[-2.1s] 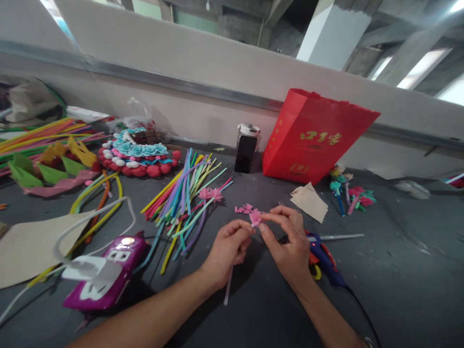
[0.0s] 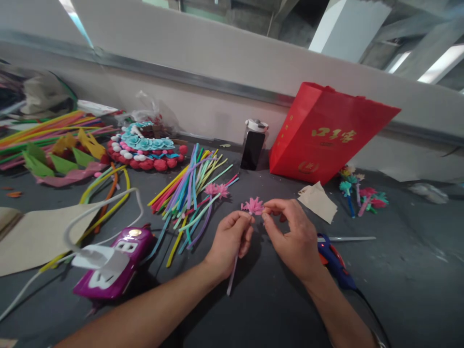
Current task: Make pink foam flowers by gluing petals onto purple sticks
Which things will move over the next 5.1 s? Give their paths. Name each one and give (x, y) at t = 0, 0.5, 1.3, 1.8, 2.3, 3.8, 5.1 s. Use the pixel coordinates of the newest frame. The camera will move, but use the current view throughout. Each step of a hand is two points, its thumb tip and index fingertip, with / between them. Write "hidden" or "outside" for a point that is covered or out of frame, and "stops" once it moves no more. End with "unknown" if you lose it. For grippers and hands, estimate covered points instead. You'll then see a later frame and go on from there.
blue hot glue gun: (330, 256) (330, 256) (330, 256) (330, 256) (330, 256) (330, 256) (308, 249)
right hand: (269, 214)/(265, 209) (267, 215)/(265, 213) (266, 214)/(267, 217) (263, 213)/(265, 212) (275, 209)/(273, 204) (348, 238)/(350, 233) (296, 259)/(289, 253)

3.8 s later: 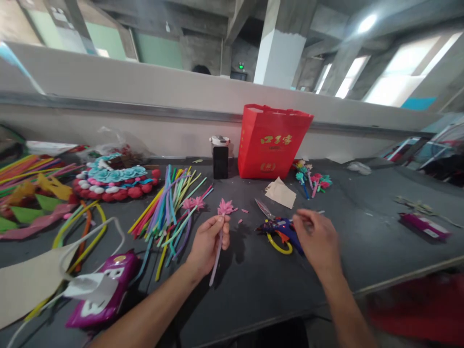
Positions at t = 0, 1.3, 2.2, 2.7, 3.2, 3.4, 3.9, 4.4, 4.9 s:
pink foam flower on a purple stick: (221, 232) (218, 240) (220, 241) (220, 241) (220, 241) (220, 241) (218, 238) (215, 234) (214, 235)
blue hot glue gun: (286, 231) (264, 232) (262, 236) (263, 236) (263, 236) (263, 236) (271, 235) (286, 230) (289, 232)
left hand: (228, 218)/(229, 219) (223, 222)/(225, 226) (225, 224)/(229, 228) (225, 223)/(229, 227) (225, 223)/(230, 227) (225, 223)/(229, 227) (222, 222)/(226, 225) (219, 219)/(220, 222) (217, 218)/(219, 222)
right hand: (294, 217)/(296, 213) (258, 242)/(255, 240) (254, 245)/(254, 243) (253, 245)/(255, 239) (253, 244)/(255, 234) (253, 245)/(254, 239) (259, 242)/(258, 237) (280, 230)/(282, 238) (281, 221)/(294, 243)

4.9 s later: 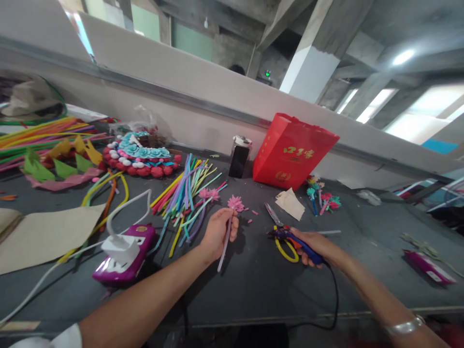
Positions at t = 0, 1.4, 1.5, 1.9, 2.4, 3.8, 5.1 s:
right hand: (290, 228)/(300, 251) (249, 209)/(246, 207) (249, 209)/(247, 208) (245, 210)/(244, 210) (245, 210)/(244, 210) (248, 207)/(247, 203) (253, 207)/(251, 205)

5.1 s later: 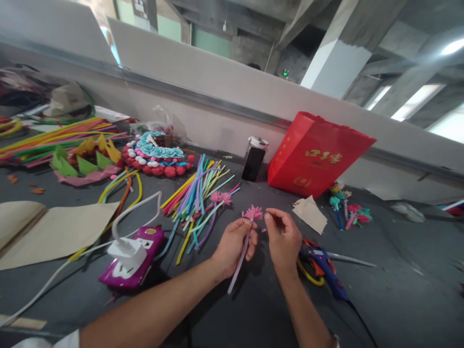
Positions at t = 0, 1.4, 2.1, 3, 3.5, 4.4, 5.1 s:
right hand: (270, 216)/(267, 213) (261, 219)/(259, 218) (261, 219)/(259, 217) (260, 219)/(259, 218) (261, 218)/(259, 217) (262, 218)/(260, 219) (274, 215)/(280, 207)

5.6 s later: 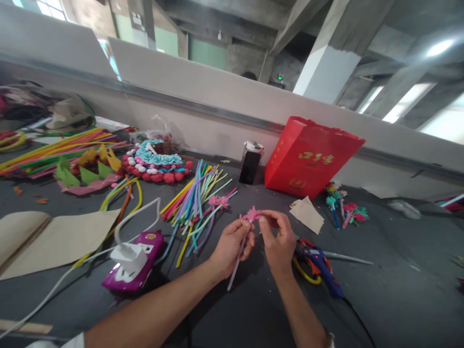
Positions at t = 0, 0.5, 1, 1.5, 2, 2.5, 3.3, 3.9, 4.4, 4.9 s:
right hand: (264, 218)/(263, 215) (258, 219)/(257, 218) (262, 219)/(260, 215) (258, 220)/(257, 218) (260, 219)/(258, 219) (261, 216)/(265, 209) (258, 220)/(253, 221) (256, 221)/(250, 220) (255, 222)/(249, 219) (246, 226)/(240, 215)

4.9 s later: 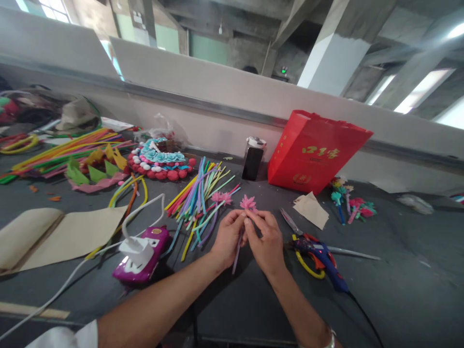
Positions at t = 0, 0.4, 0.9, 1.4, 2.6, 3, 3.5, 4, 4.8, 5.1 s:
pink foam flower on a purple stick: (242, 228) (244, 227) (252, 254) outside outside outside outside (253, 297) (242, 221) (242, 222)
left hand: (250, 213)/(248, 218) (251, 217)/(247, 219) (260, 235)/(261, 240) (290, 322)/(285, 331) (292, 328)/(292, 343) (286, 318)/(285, 332) (287, 317)/(285, 331) (264, 270)/(263, 272) (248, 208)/(245, 220) (248, 208)/(245, 219)
right hand: (248, 221)/(243, 210) (248, 225)/(241, 214) (287, 254)/(282, 262) outside (312, 318)/(310, 322) (308, 314)/(302, 315) (304, 305)/(296, 309) (306, 272)/(295, 254) (252, 212)/(247, 209) (252, 212)/(246, 209)

